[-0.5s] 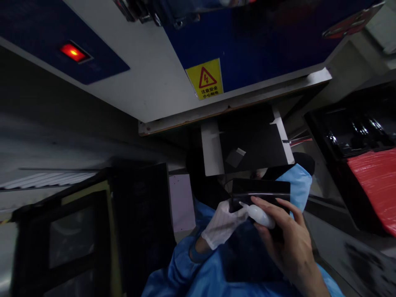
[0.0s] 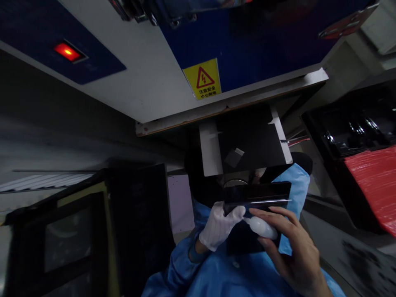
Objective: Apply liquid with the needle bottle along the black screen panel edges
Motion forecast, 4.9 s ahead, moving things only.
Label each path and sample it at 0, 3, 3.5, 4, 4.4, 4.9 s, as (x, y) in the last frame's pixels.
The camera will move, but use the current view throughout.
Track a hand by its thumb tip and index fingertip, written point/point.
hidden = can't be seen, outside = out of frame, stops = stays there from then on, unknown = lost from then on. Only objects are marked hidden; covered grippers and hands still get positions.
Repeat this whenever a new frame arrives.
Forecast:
black screen panel: (255, 219) (253, 240) (251, 238) (232, 220) (220, 214) (213, 214)
white needle bottle: (262, 228) (336, 242) (314, 193) (302, 165) (271, 135) (270, 137)
left hand: (243, 203)/(235, 221) (245, 213)/(221, 225) (244, 210)/(221, 221) (221, 188)/(212, 201) (214, 186)/(211, 196) (208, 186)/(205, 198)
right hand: (264, 231)/(258, 217) (324, 233)/(311, 223) unknown

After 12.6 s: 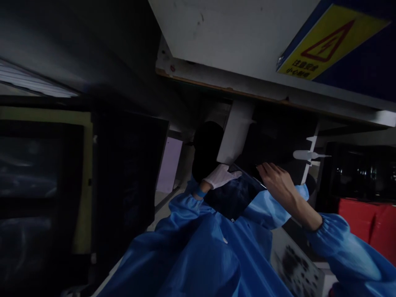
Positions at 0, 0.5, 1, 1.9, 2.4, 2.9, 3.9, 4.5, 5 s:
white needle bottle: (304, 155) (304, 155) (304, 155) (304, 155) (307, 155) (279, 189) (279, 187) (284, 191) (285, 193)
left hand: (239, 173)/(229, 173) (237, 173)/(229, 174) (237, 173)/(227, 176) (238, 172)/(228, 174) (240, 170)/(234, 174) (239, 171)/(232, 173) (240, 171)/(236, 178) (239, 173)/(234, 179) (237, 170)/(231, 175)
right hand: (263, 169)/(257, 171) (263, 169)/(257, 171) (262, 170)/(256, 172) (262, 171)/(264, 168) (294, 151)/(295, 149) (274, 187)/(274, 186) (274, 185)/(276, 186) (279, 188)/(280, 191) (280, 190)/(281, 193)

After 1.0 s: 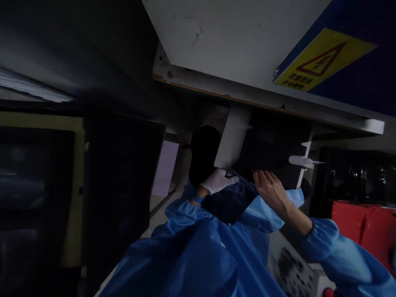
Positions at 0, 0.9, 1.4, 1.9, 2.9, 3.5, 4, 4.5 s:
white needle bottle: (299, 161) (299, 161) (302, 161) (275, 195) (276, 193) (280, 197) (281, 198) (301, 168)
left hand: (234, 178)/(224, 181) (235, 177)/(225, 179) (236, 175)/(231, 179) (236, 176)/(229, 178) (237, 176)/(233, 183) (236, 177)/(231, 184) (234, 175)/(228, 179) (236, 176)/(228, 181)
right hand: (258, 175)/(252, 177) (259, 177)/(261, 173) (290, 157)/(290, 154) (270, 194)/(271, 191) (270, 190)/(272, 192) (275, 194)/(276, 197) (276, 196)/(277, 198) (289, 169)/(296, 168)

